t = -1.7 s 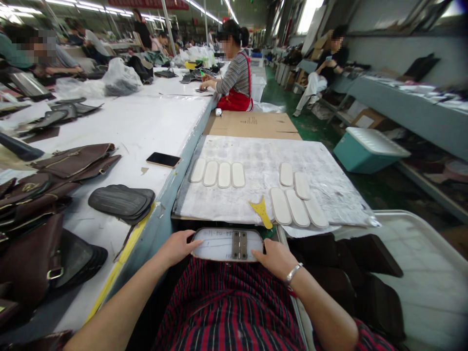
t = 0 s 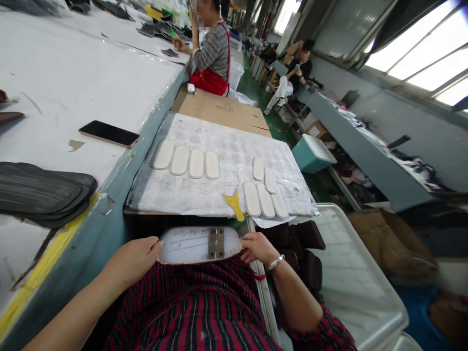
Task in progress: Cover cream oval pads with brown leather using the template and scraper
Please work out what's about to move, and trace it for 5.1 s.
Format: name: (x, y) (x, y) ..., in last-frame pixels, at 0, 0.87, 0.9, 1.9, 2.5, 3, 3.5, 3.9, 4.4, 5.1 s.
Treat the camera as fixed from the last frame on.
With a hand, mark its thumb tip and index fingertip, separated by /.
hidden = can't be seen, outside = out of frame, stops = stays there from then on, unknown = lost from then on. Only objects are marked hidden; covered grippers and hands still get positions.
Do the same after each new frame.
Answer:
left hand: (164, 242)/(157, 256) (163, 243)/(155, 256) (162, 243)/(155, 257) (156, 242)/(154, 253) (165, 243)/(150, 255) (165, 238)/(152, 251) (159, 225)/(148, 254) (171, 248)/(160, 252) (169, 246)/(159, 251) (163, 243)/(156, 257)

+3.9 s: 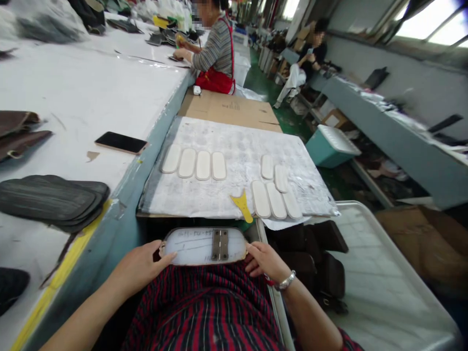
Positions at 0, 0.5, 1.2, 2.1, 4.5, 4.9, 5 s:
oval hinged template with brown leather edging: (204, 246) (203, 245) (205, 245) (205, 245) (211, 245) (216, 254) (216, 254)
cream oval pad: (261, 198) (261, 198) (261, 198) (261, 198) (276, 186) (225, 256) (225, 250)
left hand: (175, 253)/(166, 256) (173, 250)/(166, 254) (168, 247)/(162, 260) (177, 254)/(164, 271) (204, 254)/(205, 231) (137, 236)/(145, 223) (136, 239)/(151, 231)
right hand: (246, 245)/(246, 255) (242, 249)/(247, 257) (248, 241)/(249, 253) (236, 253)/(243, 268) (277, 196)/(275, 194) (266, 256)/(252, 240) (258, 250)/(246, 238)

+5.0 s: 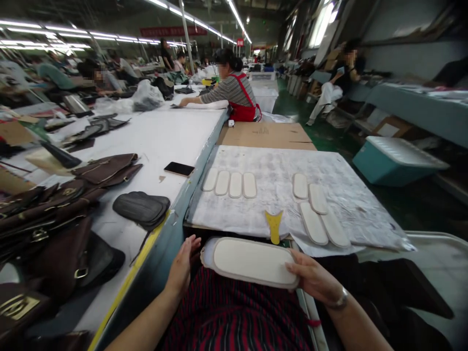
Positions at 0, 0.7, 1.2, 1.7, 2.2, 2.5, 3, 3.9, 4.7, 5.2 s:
oval hinged template with brown leather edging: (247, 259) (239, 258) (239, 260) (239, 258) (238, 254) (237, 255) (238, 255) (237, 258) (239, 262) (240, 252)
cream oval pad: (255, 262) (243, 258) (243, 260) (242, 259) (237, 256) (235, 256) (236, 256) (237, 259) (240, 261) (238, 255)
left hand: (187, 239)/(196, 236) (215, 252)/(209, 239) (214, 254)/(208, 241) (213, 253)/(206, 240) (251, 293)/(258, 260) (258, 297)/(270, 261) (259, 291)/(270, 260) (260, 297)/(270, 263) (223, 259)/(224, 241) (212, 248)/(205, 249)
right hand: (286, 264)/(275, 252) (262, 254)/(258, 248) (260, 259)/(258, 253) (259, 257)/(258, 252) (262, 254)/(260, 248) (293, 245)/(290, 238) (281, 257)/(279, 264) (279, 260)/(276, 264) (269, 259)/(278, 266) (269, 258)/(276, 266)

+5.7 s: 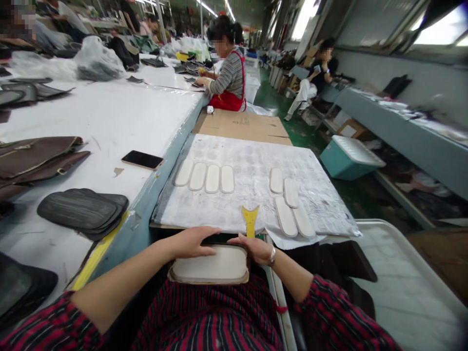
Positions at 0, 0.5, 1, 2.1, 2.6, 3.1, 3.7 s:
left hand: (213, 252)/(222, 231) (223, 258)/(236, 250) (191, 252)/(206, 241) (174, 258)/(186, 240) (205, 303)/(215, 281) (208, 287)/(217, 279) (181, 289)/(170, 242)
right hand: (239, 232)/(229, 243) (234, 246)/(226, 252) (216, 241)/(206, 246) (189, 243)/(187, 245) (231, 295)/(228, 276) (233, 280)/(229, 282) (215, 289)/(216, 238)

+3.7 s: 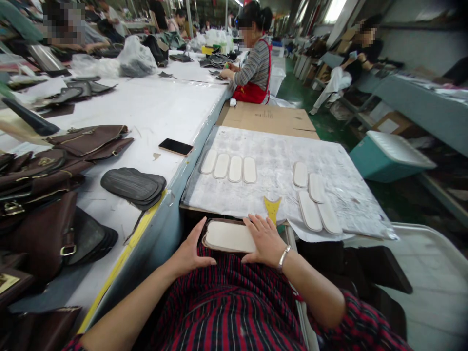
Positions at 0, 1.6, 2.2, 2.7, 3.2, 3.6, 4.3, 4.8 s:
yellow forked scraper: (272, 210) (272, 209) (283, 213) (279, 244) (276, 242) (285, 244) (274, 254) (276, 255)
left hand: (215, 258)/(205, 217) (262, 262)/(261, 227) (245, 254)/(251, 225) (259, 276)/(267, 227) (256, 266)/(263, 226) (261, 263)/(265, 225) (266, 277)/(271, 225) (269, 276)/(272, 223)
right hand: (244, 263)/(244, 219) (269, 218)/(279, 211) (283, 222)/(285, 221) (284, 236)/(288, 244) (275, 228)/(275, 234) (284, 229)/(288, 241) (282, 239)/(282, 249) (283, 240)/(283, 251)

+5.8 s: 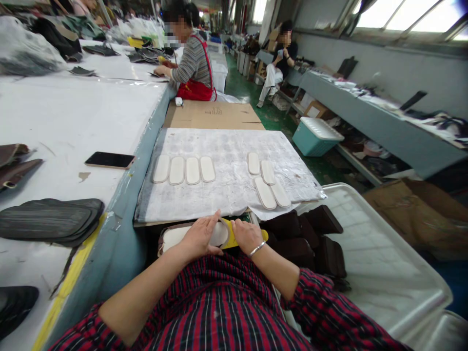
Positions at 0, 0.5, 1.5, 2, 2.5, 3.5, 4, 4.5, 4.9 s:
oval hinged template with brown leather edging: (195, 238) (200, 242) (198, 244) (196, 243) (196, 242) (202, 249) (200, 250) stops
cream oval pad: (195, 237) (201, 241) (199, 243) (197, 242) (195, 241) (202, 248) (200, 249) (198, 249) (196, 246)
yellow forked scraper: (233, 235) (241, 239) (246, 234) (233, 246) (242, 240) (182, 232) (197, 236) (205, 220) (204, 292)
left hand: (220, 254)/(220, 211) (214, 255)/(213, 224) (208, 265)/(210, 226) (219, 261)/(217, 224) (172, 239)/(167, 216) (155, 249)/(165, 240) (158, 248)/(168, 236) (162, 249)/(169, 236) (161, 243)/(169, 233)
right hand: (232, 222)/(236, 228) (243, 228)/(246, 232) (251, 225)/(249, 231) (239, 236)/(239, 242) (242, 229)/(241, 238) (160, 236)/(175, 231) (175, 237)/(190, 233) (203, 210)/(210, 220) (196, 283)/(204, 282)

